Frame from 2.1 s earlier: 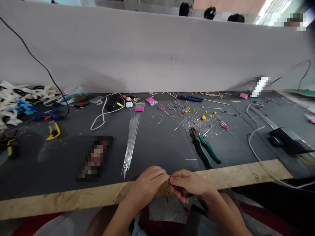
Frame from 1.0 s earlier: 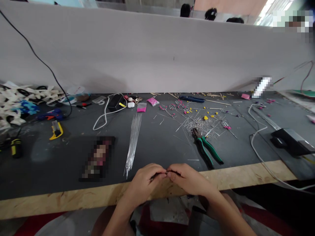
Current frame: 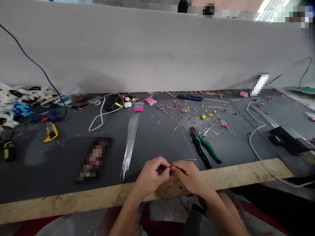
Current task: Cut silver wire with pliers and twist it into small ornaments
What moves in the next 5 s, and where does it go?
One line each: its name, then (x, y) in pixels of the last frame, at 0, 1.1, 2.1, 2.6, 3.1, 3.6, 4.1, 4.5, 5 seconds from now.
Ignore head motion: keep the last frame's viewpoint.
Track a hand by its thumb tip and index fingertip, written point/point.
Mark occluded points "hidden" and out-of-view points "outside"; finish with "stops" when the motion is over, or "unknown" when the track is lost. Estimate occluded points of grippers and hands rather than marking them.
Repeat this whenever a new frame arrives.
thin silver wire with pink beads: (171, 167) (173, 167) (169, 171) (166, 163) (165, 165) (167, 163) (166, 161) (167, 163) (170, 171)
left hand: (166, 169)/(168, 170) (167, 168)/(172, 169) (164, 172)/(166, 176) (163, 166)/(165, 167) (162, 165)/(163, 168) (164, 165)/(165, 167) (163, 164)/(165, 164) (166, 165)/(165, 169) (170, 172)/(166, 174)
right hand: (172, 167)/(172, 177) (173, 165)/(173, 173) (170, 174)/(169, 175) (167, 164)/(166, 167) (167, 166)/(164, 168) (170, 164)/(168, 163) (168, 161)/(167, 161) (168, 163)/(167, 165) (169, 169)/(167, 173)

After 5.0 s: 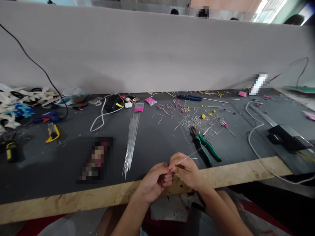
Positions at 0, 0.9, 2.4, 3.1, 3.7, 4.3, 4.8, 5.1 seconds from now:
left hand: (172, 170)/(168, 172) (165, 167)/(170, 165) (170, 165)/(172, 165) (167, 169)/(167, 172) (167, 171)/(165, 173) (167, 167)/(167, 169) stops
right hand: (171, 167)/(169, 171) (170, 162)/(172, 169) (175, 163)/(175, 166) (171, 168)/(173, 171) (170, 168)/(171, 171) (170, 166)/(171, 169) stops

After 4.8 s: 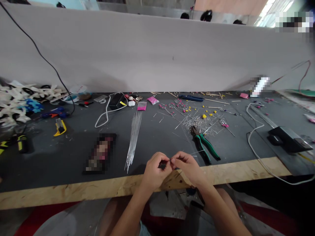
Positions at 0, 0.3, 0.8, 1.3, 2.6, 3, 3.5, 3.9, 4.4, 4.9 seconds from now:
thin silver wire with pink beads: (170, 160) (170, 160) (168, 161) (168, 160) (173, 165) (173, 166) (173, 162) (171, 160) (169, 159) (165, 153)
left hand: (168, 162)/(168, 163) (168, 161)/(169, 163) (167, 162)/(166, 164) (167, 162)/(165, 163) (170, 165)/(171, 167) (169, 165)/(171, 168) (165, 164)/(171, 163) (167, 162)/(170, 162) (165, 160)/(168, 161) (162, 155)/(166, 158)
right hand: (172, 159)/(172, 163) (172, 158)/(173, 163) (170, 160)/(171, 164) (170, 162)/(169, 163) (175, 167)/(173, 166) (176, 167)/(173, 167) (176, 161)/(174, 161) (174, 160)/(172, 161) (170, 157)/(171, 159) (166, 151)/(168, 154)

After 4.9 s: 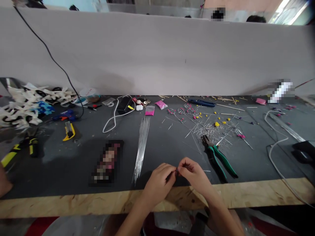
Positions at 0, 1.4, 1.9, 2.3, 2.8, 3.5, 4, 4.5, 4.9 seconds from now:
thin silver wire with pink beads: (177, 170) (181, 159) (179, 163) (186, 168) (187, 165) (182, 167) (186, 171) (183, 168) (181, 167)
left hand: (174, 172)/(178, 176) (179, 162)/(180, 159) (177, 165)/(179, 164) (184, 172)/(187, 170) (184, 169)/(185, 165) (179, 169)/(180, 168) (182, 173)/(184, 171) (179, 170)/(182, 169) (178, 169)/(179, 170)
right hand: (179, 167)/(180, 171) (183, 160)/(186, 160) (181, 163)/(182, 163) (187, 167)/(188, 170) (189, 163)/(190, 166) (185, 168)/(185, 167) (189, 171)/(190, 171) (187, 169)/(186, 168) (183, 167)/(180, 166)

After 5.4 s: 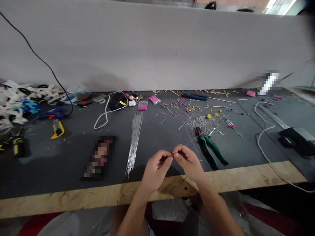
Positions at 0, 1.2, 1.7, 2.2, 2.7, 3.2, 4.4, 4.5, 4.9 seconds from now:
thin silver wire with pink beads: (173, 155) (170, 160) (170, 160) (173, 155) (173, 153) (173, 154) (181, 160) (180, 160) (177, 160)
left hand: (171, 158)/(173, 159) (170, 163)/(167, 165) (169, 161)/(168, 164) (170, 159)/(173, 159) (172, 157)/(174, 157) (172, 157)/(175, 156) (178, 162)/(181, 160) (178, 163)/(181, 160) (173, 163)/(175, 160)
right hand: (175, 153)/(174, 155) (172, 157)/(171, 161) (171, 158)/(171, 161) (175, 155)/(174, 156) (175, 154)/(173, 153) (176, 154)/(175, 156) (184, 159)/(185, 158) (183, 159)/(184, 159) (181, 159)/(185, 158)

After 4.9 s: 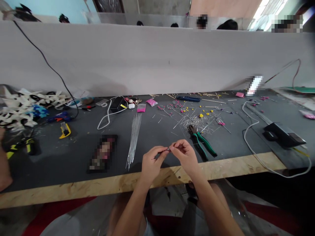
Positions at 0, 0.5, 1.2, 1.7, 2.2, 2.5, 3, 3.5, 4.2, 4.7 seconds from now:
thin silver wire with pink beads: (169, 149) (171, 150) (173, 154) stops
left hand: (166, 152)/(168, 150) (168, 152)/(171, 151) (171, 154)/(175, 156) (172, 156)/(175, 156) (170, 155)/(173, 152) (170, 154)/(169, 151) (169, 153)/(168, 152) (169, 153)/(171, 154) (171, 153)/(171, 155) (172, 155)/(171, 153)
right hand: (172, 147)/(176, 147) (175, 149)/(180, 150) (175, 154)/(179, 155) (176, 153)/(179, 154) (175, 152)/(178, 152) (175, 154)/(178, 154) (174, 154)/(178, 155) (175, 152)/(177, 152) (174, 150)/(176, 151) (177, 148)/(179, 149)

